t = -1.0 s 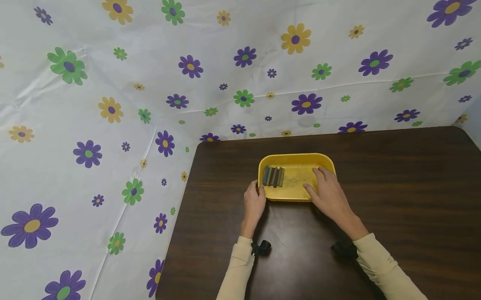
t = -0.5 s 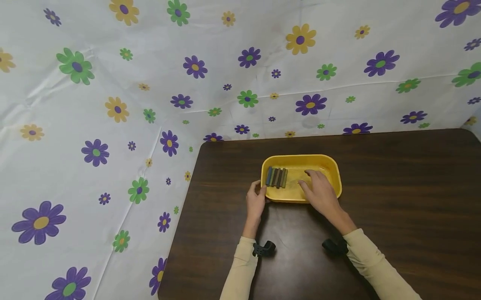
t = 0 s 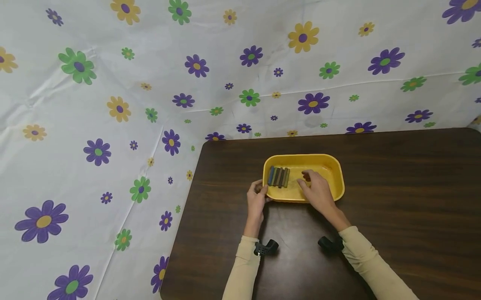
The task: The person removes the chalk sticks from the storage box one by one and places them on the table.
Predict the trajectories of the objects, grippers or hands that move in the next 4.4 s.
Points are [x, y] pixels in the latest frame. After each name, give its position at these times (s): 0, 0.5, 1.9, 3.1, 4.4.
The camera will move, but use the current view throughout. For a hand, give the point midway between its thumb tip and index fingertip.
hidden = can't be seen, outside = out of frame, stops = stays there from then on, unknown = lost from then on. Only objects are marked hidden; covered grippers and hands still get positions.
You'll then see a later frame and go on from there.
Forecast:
yellow-green chalk stick: [286, 178] [286, 178] [284, 175] [284, 175] [306, 169]
right hand: [301, 177] [294, 176] [286, 173] [285, 172] [306, 163]

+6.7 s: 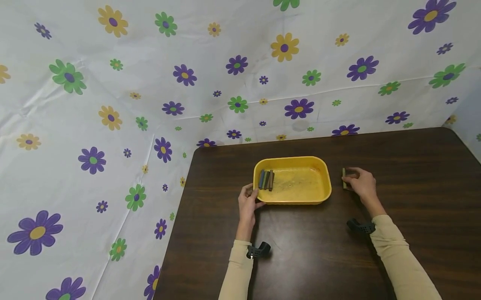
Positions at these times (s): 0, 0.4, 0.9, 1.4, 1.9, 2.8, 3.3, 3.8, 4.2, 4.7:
right hand: [348, 173] [348, 175] [347, 177] [349, 174] [350, 167] [334, 163] [324, 161] [316, 163] [309, 166] [300, 168]

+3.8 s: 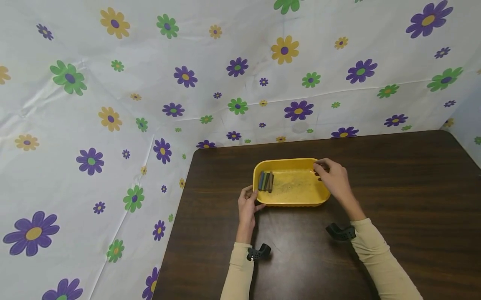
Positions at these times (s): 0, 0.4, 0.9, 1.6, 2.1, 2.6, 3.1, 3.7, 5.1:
right hand: [316, 164] [308, 167] [300, 169] [293, 172] [286, 177] [284, 178] [280, 180] [277, 180] [270, 181]

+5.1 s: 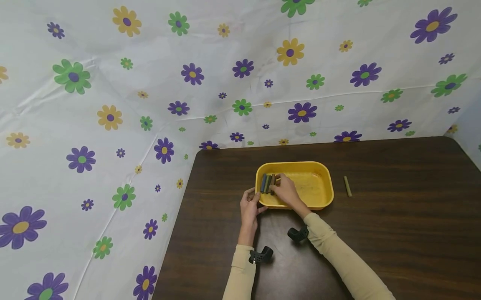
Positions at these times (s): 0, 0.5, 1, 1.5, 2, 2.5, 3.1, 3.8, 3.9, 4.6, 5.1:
tan-brown chalk stick: [273, 183] [273, 182] [273, 182] [274, 182] [274, 182] [275, 183] [275, 183] [278, 181] [279, 180] [286, 174] [296, 171]
right hand: [273, 183] [272, 181] [272, 180] [273, 181] [276, 181] [276, 179] [276, 179] [278, 178] [279, 177] [286, 171] [297, 168]

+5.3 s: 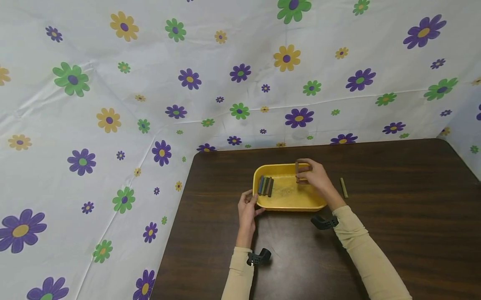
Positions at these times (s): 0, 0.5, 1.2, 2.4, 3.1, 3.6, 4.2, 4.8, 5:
tan-brown chalk stick: [297, 172] [306, 171] [323, 171] [346, 181] [348, 186] stops
right hand: [298, 168] [308, 167] [326, 167] [349, 177] [350, 182] [350, 182] [354, 180] [353, 171] [350, 169]

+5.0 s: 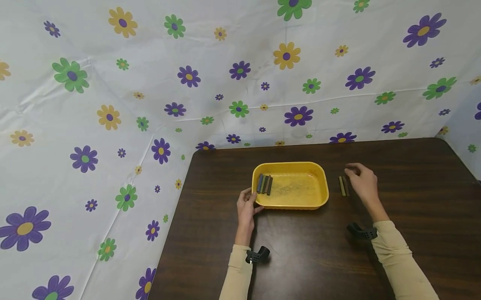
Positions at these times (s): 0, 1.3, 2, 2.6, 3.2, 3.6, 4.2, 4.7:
right hand: [349, 167] [327, 164] [316, 165] [309, 165] [299, 169] [294, 170] [286, 173] [281, 176]

